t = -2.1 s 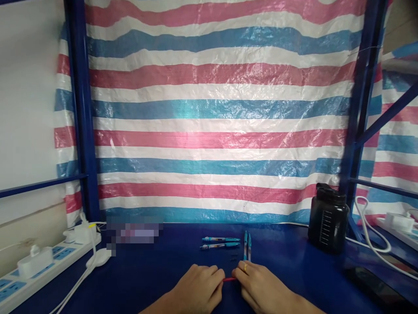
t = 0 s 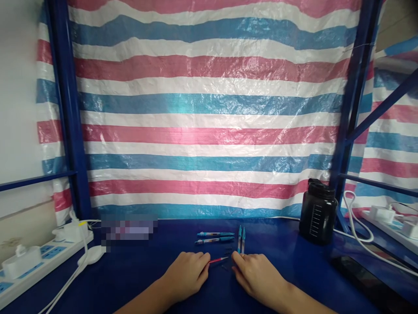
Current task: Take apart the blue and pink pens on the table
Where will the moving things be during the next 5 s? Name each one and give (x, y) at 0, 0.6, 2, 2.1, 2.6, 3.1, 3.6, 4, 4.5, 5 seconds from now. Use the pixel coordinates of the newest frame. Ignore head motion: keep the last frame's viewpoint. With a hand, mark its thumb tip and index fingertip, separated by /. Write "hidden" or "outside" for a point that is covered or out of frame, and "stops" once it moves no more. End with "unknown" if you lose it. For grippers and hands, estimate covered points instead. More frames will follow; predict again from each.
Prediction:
pink pen: (216, 261) (214, 254) (222, 280) (222, 280) (220, 275) (219, 271) (220, 271) (225, 274) stops
left hand: (206, 264)/(205, 271) (205, 259)/(204, 266) (206, 284)/(205, 287) (205, 283)/(205, 286) (205, 278)/(204, 281) (206, 276)/(205, 280) (210, 275)/(210, 278) (220, 279)/(224, 270) (221, 278)/(216, 279) (218, 277)/(219, 276)
right hand: (237, 269)/(236, 270) (232, 283)/(229, 274) (233, 300)/(235, 286) (232, 295)/(237, 287) (231, 287)/(239, 284) (236, 283)/(225, 266) (240, 274)/(221, 262) (238, 286)/(220, 271) (231, 280)/(228, 279) (230, 283)/(227, 272)

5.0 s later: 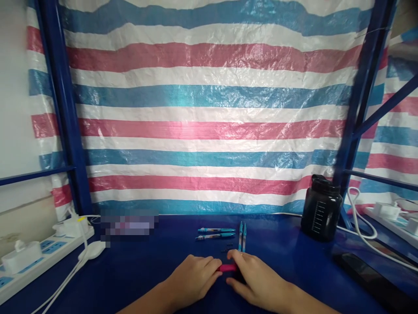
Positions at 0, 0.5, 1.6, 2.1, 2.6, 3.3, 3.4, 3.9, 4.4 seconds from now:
left hand: (218, 273)/(219, 271) (218, 274)/(219, 272) (219, 276)/(217, 274) (223, 276)/(216, 276) (223, 278)/(217, 277) (223, 277)/(217, 274) (223, 276)/(218, 273) (225, 279)/(212, 280) (224, 275)/(213, 278)
right hand: (231, 279)/(228, 268) (232, 277)/(232, 274) (230, 273)/(234, 278) (231, 279)/(233, 276) (230, 277)/(234, 277) (229, 279)/(237, 284) (229, 286)/(236, 284) (230, 277)/(242, 291) (230, 277)/(222, 273)

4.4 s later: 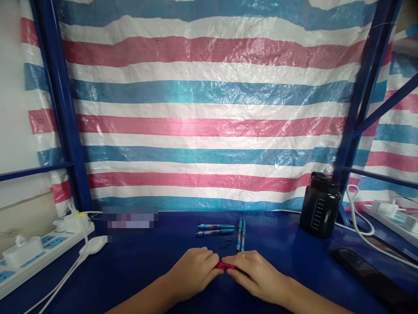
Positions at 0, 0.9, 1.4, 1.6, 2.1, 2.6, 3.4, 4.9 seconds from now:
pink pen: (225, 266) (246, 238) stops
blue pen: (215, 232) (215, 232) (215, 232) (217, 232) (216, 235) (221, 232) (227, 282) (223, 267)
left hand: (223, 272)/(212, 274) (219, 264)/(216, 261) (203, 247)/(209, 238) (203, 245)/(209, 232) (201, 237)/(207, 237) (208, 233)/(212, 236) (219, 288)/(219, 285) (218, 271)/(210, 275)
right hand: (229, 273)/(221, 269) (252, 215)/(254, 230) (251, 222)/(251, 218) (247, 232)/(243, 227) (235, 274)/(240, 279) (234, 276)/(237, 275) (232, 290)/(235, 289) (229, 273)/(233, 276)

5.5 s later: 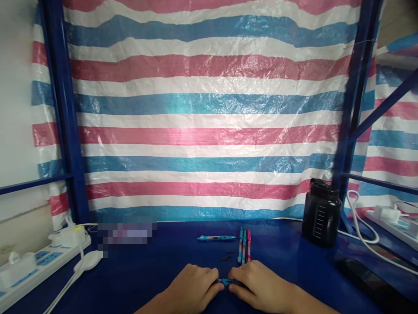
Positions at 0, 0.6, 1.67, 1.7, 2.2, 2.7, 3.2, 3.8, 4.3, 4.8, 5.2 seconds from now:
left hand: (220, 286)/(212, 290) (220, 287)/(212, 291) (221, 286)/(212, 290) (221, 286)/(212, 290) (221, 287)/(213, 291) (220, 284)/(212, 291) (220, 284)/(213, 290) (220, 286)/(212, 291) (221, 285)/(214, 290) (216, 283)/(210, 291) (208, 279)/(208, 286)
right hand: (231, 289)/(234, 290) (231, 289)/(234, 290) (231, 289)/(234, 291) (231, 289)/(234, 291) (232, 289)/(238, 288) (230, 293)/(237, 288) (233, 291)/(234, 282) (233, 286)/(236, 287) (236, 286)/(236, 284) (244, 287)/(242, 283) (246, 286)/(243, 281)

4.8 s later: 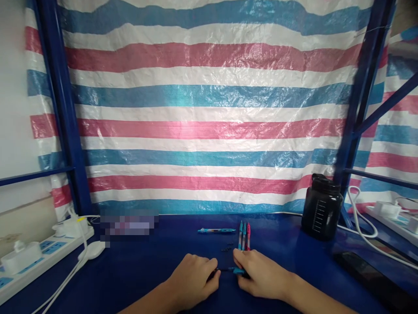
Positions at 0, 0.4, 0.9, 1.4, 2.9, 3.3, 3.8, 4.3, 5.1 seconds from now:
blue pen: (223, 270) (220, 266) (215, 258) (216, 259) (219, 274) (219, 275) (220, 276) (219, 275) (222, 272)
left hand: (216, 274)/(210, 281) (208, 269)/(208, 276) (206, 264)/(208, 266) (207, 265)/(210, 266) (209, 266)/(209, 274) (210, 268)/(209, 275) (210, 268)/(209, 277) (210, 268)/(211, 272) (209, 267)/(214, 270)
right hand: (244, 277)/(242, 273) (245, 276)/(242, 271) (245, 269)/(242, 267) (244, 274)/(242, 271) (246, 290)/(248, 284) (246, 284)/(249, 283) (243, 279)/(241, 278) (241, 288)/(246, 285) (240, 285)/(244, 285)

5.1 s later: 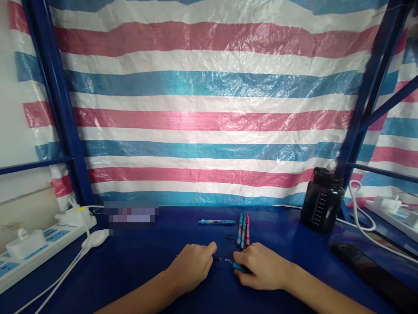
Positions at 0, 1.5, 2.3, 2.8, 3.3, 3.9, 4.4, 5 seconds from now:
blue pen: (221, 260) (224, 259) (226, 254) (224, 252) (223, 255) stops
left hand: (209, 255)/(213, 258) (224, 262)/(226, 254) (217, 257)/(228, 250) (222, 259)/(222, 252) (223, 260)/(222, 257) stops
right hand: (238, 273)/(242, 272) (230, 263)/(229, 263) (239, 260)/(230, 255) (232, 255)/(228, 255) (232, 256)/(233, 260) (232, 262)/(230, 255) (232, 261)/(233, 262) (232, 259)/(235, 264)

